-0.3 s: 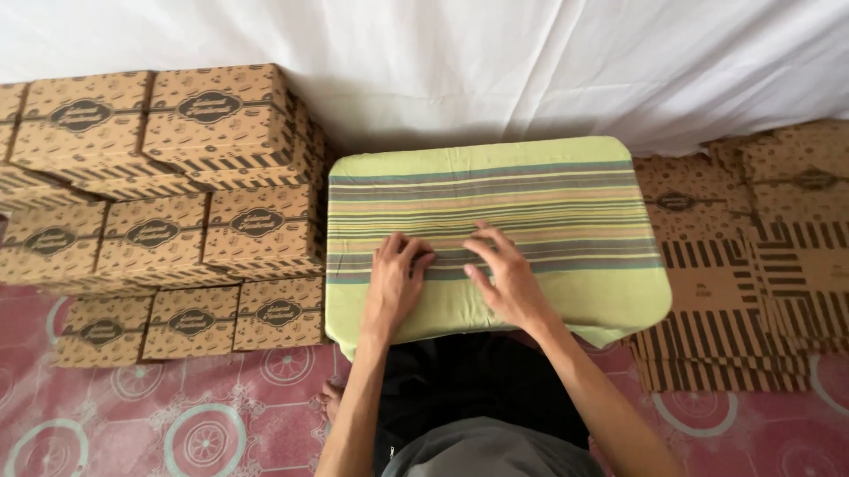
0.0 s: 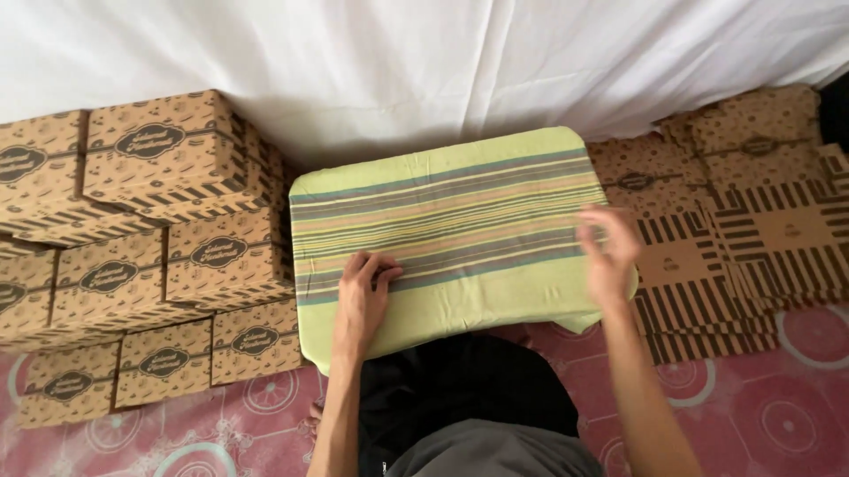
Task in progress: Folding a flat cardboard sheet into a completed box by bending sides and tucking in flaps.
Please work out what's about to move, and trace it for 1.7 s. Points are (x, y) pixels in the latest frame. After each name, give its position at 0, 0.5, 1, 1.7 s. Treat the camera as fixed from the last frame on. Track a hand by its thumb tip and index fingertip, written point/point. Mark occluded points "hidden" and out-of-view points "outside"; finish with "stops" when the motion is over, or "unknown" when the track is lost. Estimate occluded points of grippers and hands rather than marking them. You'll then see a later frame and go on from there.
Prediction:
left hand: (402, 268)/(399, 269) (436, 279)/(431, 270) (479, 286)/(464, 273) (446, 273)/(448, 268)
right hand: (577, 224)/(579, 216) (661, 287)/(662, 272) (484, 285)/(472, 283) (658, 245)/(664, 234)

